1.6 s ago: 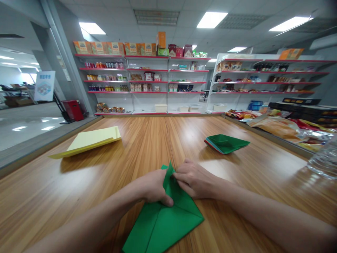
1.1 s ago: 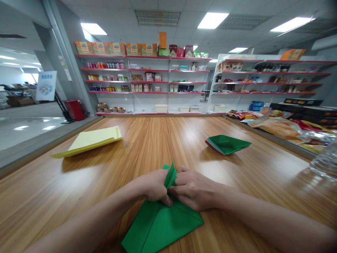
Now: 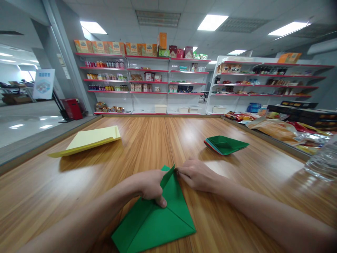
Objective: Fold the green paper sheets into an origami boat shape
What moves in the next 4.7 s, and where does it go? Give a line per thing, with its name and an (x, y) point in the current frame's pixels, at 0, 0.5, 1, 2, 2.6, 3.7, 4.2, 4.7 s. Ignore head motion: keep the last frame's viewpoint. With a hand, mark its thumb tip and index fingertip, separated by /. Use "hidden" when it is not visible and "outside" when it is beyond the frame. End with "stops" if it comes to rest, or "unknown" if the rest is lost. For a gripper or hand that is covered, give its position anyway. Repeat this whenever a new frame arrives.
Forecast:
partly folded green origami paper: (161, 213) (159, 214) (159, 214) (159, 215) (162, 202) (164, 202) (162, 195) (167, 193)
left hand: (164, 210)/(173, 191) (163, 211)/(173, 190) (164, 209)/(173, 191) (164, 210)/(176, 183) (168, 199)/(171, 182) (167, 202)/(175, 179) (163, 183)/(164, 182) (166, 206)/(170, 179)
right hand: (181, 173)/(185, 178) (175, 191)/(175, 194) (172, 193)/(171, 197) (173, 197)/(169, 200) (180, 177)/(183, 177) (175, 194)/(168, 193) (174, 193)/(167, 190) (176, 189)/(175, 190)

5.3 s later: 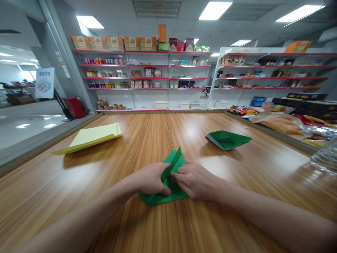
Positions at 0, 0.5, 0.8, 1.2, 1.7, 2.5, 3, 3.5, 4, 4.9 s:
partly folded green origami paper: (171, 183) (170, 181) (168, 181) (168, 173) (167, 173) (167, 176) (165, 178) (166, 179) stops
left hand: (170, 197)/(175, 177) (167, 192)/(171, 184) (176, 176)/(179, 189) (164, 177)/(165, 178) unknown
right hand: (178, 182)/(178, 183) (175, 186)/(173, 187) (168, 200)/(167, 202) (171, 193)/(166, 194) (170, 197)/(161, 198) (176, 175)/(173, 177) (174, 180)/(171, 178) (175, 180)/(173, 180) (176, 177)/(172, 175) (175, 179)/(174, 181)

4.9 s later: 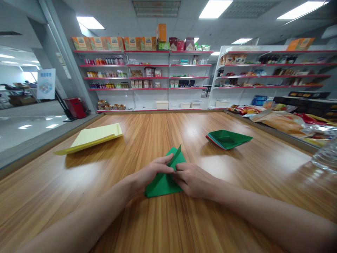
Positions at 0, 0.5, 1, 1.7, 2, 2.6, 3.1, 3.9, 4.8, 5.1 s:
partly folded green origami paper: (168, 177) (169, 177) (168, 177) (170, 172) (171, 170) (177, 169) (177, 169) (170, 173) (171, 172) (168, 170)
left hand: (173, 171)/(181, 156) (165, 155)/(179, 154) (164, 153)/(177, 152) (157, 152)/(172, 153) (164, 188)/(172, 156) (165, 171)/(172, 156) (162, 163)/(171, 156) (166, 168)/(174, 159) (163, 160)/(175, 159) (160, 156)/(171, 155)
right hand: (176, 178)/(175, 180) (173, 183)/(175, 188) (173, 187)/(172, 192) (172, 190)/(167, 186) (170, 187)/(168, 185) (166, 195)/(169, 199) (165, 197)/(169, 199) (176, 177)/(176, 180) (172, 191)/(168, 194) (174, 177)/(170, 167)

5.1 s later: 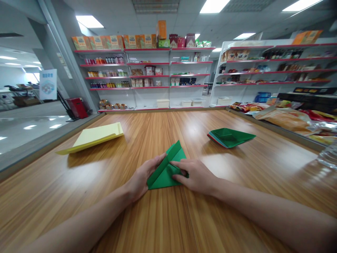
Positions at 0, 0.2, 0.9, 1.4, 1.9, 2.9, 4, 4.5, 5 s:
partly folded green origami paper: (168, 169) (169, 169) (172, 168) (172, 168) (171, 171) (168, 177) (171, 179) (175, 183) (174, 184)
left hand: (160, 156)/(172, 154) (158, 155)/(169, 154) (161, 156)/(173, 154) (162, 158)/(173, 155) (159, 157)/(171, 155) (160, 157)/(170, 156) (160, 157)/(171, 155) (169, 166)/(178, 161) (170, 170)/(179, 162)
right hand: (175, 177)/(171, 166) (173, 176)/(172, 170) (171, 183)/(169, 186) (169, 187)/(166, 191) (179, 172)/(176, 168) (168, 187)/(170, 190) (175, 180)/(180, 182) (182, 165)/(185, 170) (184, 166)/(187, 170)

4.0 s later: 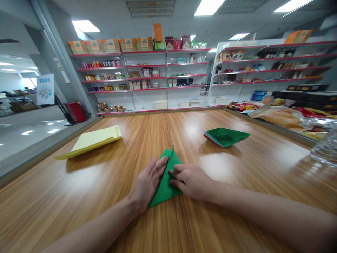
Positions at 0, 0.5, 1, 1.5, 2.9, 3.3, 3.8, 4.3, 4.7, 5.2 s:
left hand: (156, 159)/(168, 157) (165, 168)/(174, 162) (165, 171)/(174, 163) (171, 178)/(181, 171) (166, 174)/(176, 162) (161, 168)/(172, 161) (161, 167)/(172, 161) (160, 166)/(173, 161) (167, 174)/(176, 163) (177, 184)/(177, 164)
right hand: (172, 181)/(177, 183) (179, 166)/(182, 171) (180, 166)/(183, 171) (182, 160)/(185, 165) (160, 223)/(155, 221) (177, 179)/(173, 177) (173, 181)/(170, 179) (172, 181)/(169, 179) (173, 182)/(171, 180) (178, 174)/(179, 178)

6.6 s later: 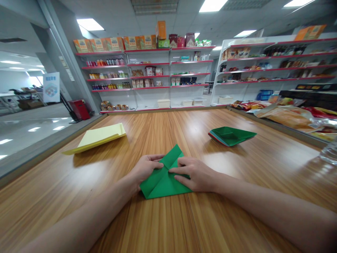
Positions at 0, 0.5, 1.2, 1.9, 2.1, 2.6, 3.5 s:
partly folded green origami paper: (166, 176) (166, 177) (166, 176) (170, 177) (170, 172) (167, 172) (175, 172)
left hand: (166, 167)/(169, 157) (165, 166)/(169, 157) (160, 156)/(169, 154) (170, 165)/(176, 156) (181, 177)/(180, 161) (189, 202)/(187, 171) (169, 171)/(168, 164)
right hand: (177, 179)/(170, 174) (175, 177)/(170, 174) (172, 177)/(172, 178) (178, 171)/(176, 175) (186, 157)/(182, 158) (176, 175)/(167, 163) (178, 171)/(179, 162)

